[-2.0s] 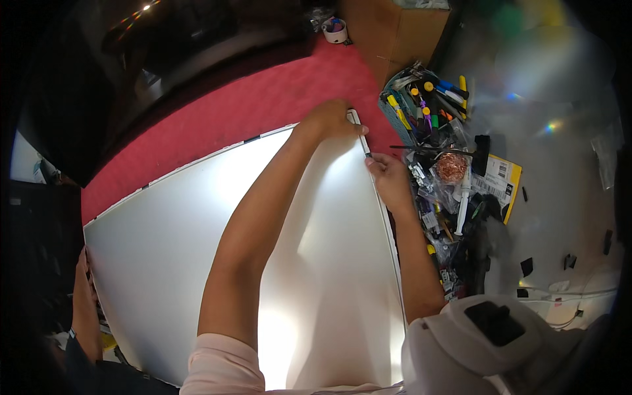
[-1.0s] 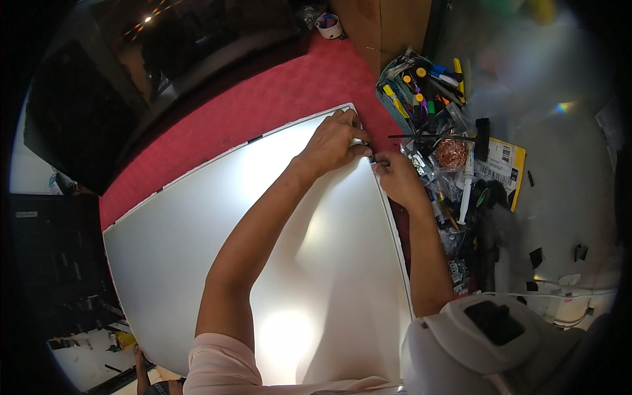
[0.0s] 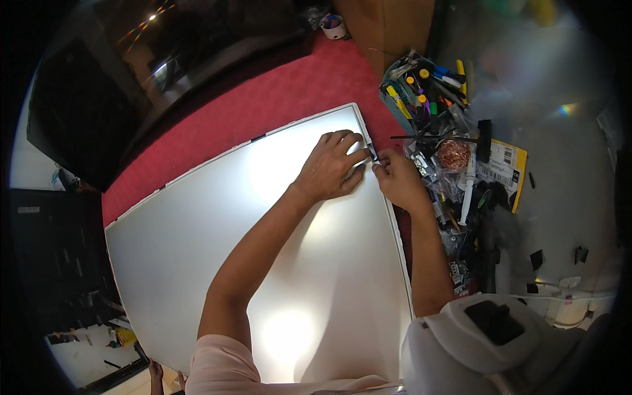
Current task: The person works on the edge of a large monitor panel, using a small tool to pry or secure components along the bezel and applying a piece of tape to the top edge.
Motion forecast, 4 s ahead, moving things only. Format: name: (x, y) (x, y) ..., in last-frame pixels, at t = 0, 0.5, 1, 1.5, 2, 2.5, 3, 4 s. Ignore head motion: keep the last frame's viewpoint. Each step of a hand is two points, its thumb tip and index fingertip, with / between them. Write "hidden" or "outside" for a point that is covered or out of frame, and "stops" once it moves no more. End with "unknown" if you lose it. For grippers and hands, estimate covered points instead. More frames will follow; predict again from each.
left hand: (359, 169)/(366, 154) (362, 189)/(373, 174) (364, 171)/(359, 142) (367, 172)/(364, 145) (362, 166)/(363, 149) (333, 128)/(318, 103) (332, 119)/(320, 124) (363, 116)/(341, 116)
right hand: (375, 167)/(378, 159) (385, 161)/(381, 156) (370, 156)/(371, 156) (374, 154)/(369, 154) (373, 154)/(377, 146) (368, 159)/(369, 152) (371, 157)/(370, 157) (369, 150)/(363, 152)

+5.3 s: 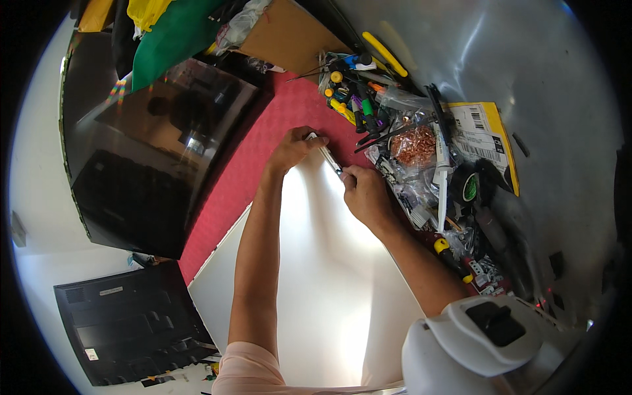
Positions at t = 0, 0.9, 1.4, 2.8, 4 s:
left hand: (325, 141)/(322, 140) (320, 137)/(321, 141) (322, 140)/(319, 142) (375, 198)/(374, 189) (394, 238)/(393, 232)
right hand: (345, 176)/(345, 173) (341, 178)/(341, 174) (345, 174)/(345, 175) (391, 213)/(387, 207) (410, 260)/(407, 257)

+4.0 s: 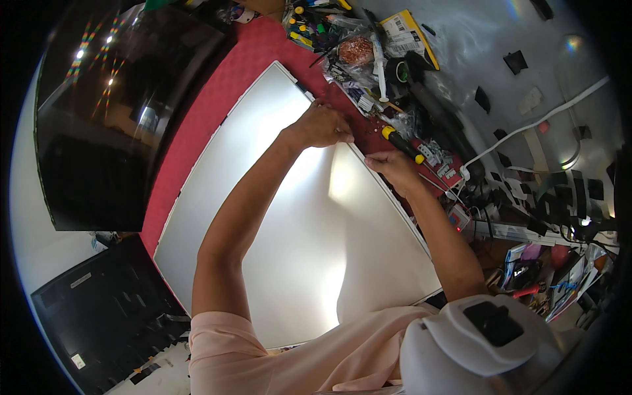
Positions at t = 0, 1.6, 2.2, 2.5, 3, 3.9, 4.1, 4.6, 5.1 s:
left hand: (347, 140)/(346, 138) (313, 91)/(288, 77) (317, 105)/(297, 87) (318, 116)/(299, 95) (240, 102)/(241, 108) (209, 142)/(217, 153) (206, 144)/(215, 155) (194, 164)/(203, 177) (187, 178)/(195, 189)
right hand: (365, 159)/(362, 162) (387, 182)/(390, 183) (364, 171)/(370, 149) (309, 83)/(316, 78) (318, 78)/(324, 83) (346, 70)/(352, 72) (347, 67)/(354, 68) (342, 71)/(349, 75) (334, 73)/(341, 81)

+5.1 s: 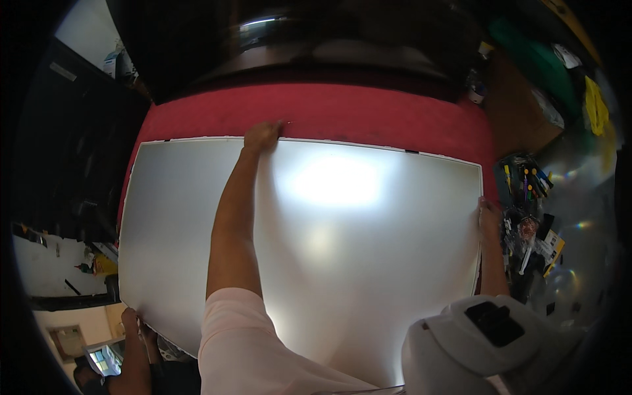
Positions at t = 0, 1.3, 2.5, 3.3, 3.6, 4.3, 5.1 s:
left hand: (282, 121)/(271, 135) (408, 150)/(393, 151) (406, 147)/(396, 144) (407, 154)/(399, 145) (417, 153)/(402, 146) (418, 152)/(401, 150) (451, 201)/(445, 167)
right hand: (480, 197)/(476, 204) (472, 196)/(470, 198) (471, 190)/(468, 192) (472, 193)/(468, 195) (472, 187)/(467, 189) (464, 201)/(461, 201) (471, 202)/(464, 199)

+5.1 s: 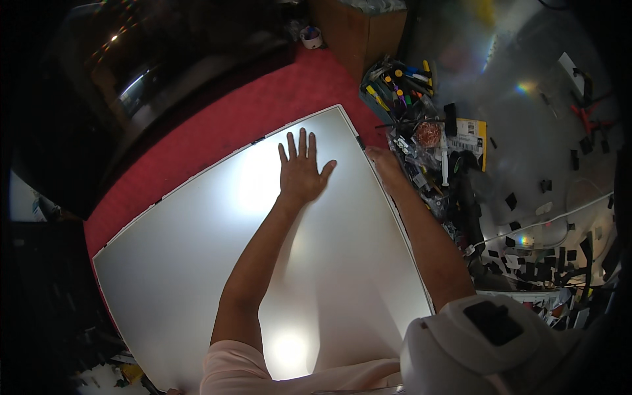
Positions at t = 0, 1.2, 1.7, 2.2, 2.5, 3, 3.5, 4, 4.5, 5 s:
small black tape strip: (258, 140) (258, 140) (258, 140) (258, 140) (259, 139) (260, 137) (251, 141) (246, 146) (251, 143) (257, 140)
left hand: (334, 163)/(308, 135) (366, 173)/(361, 145) (364, 151)/(350, 124) (361, 135)/(343, 110) (287, 117)/(277, 125) (270, 142)/(262, 139) (262, 145)/(262, 140) (263, 151)/(262, 144) (264, 148)/(262, 145) (265, 144)/(264, 143)
right hand: (366, 148)/(360, 150) (371, 170)/(369, 166) (373, 170)/(368, 168) (378, 168)/(374, 166) (371, 162)/(367, 161) (373, 141)/(371, 143) (274, 137)/(272, 133) (269, 142)/(269, 140) (276, 138)/(272, 137) (279, 141)/(278, 138)

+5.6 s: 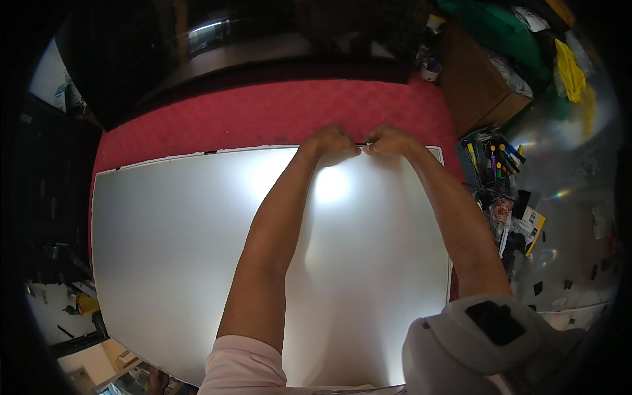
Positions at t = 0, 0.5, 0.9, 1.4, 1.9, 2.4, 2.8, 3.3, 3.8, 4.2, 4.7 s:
right hand: (367, 149)/(365, 146) (363, 147)/(362, 147) (362, 151)/(360, 148) (363, 146)/(361, 143) (361, 144)/(360, 145) (364, 145)/(359, 143) (361, 147)/(358, 145) (435, 169)/(447, 162) (438, 198)/(434, 194) (440, 192)/(436, 190) (440, 193)/(436, 191)

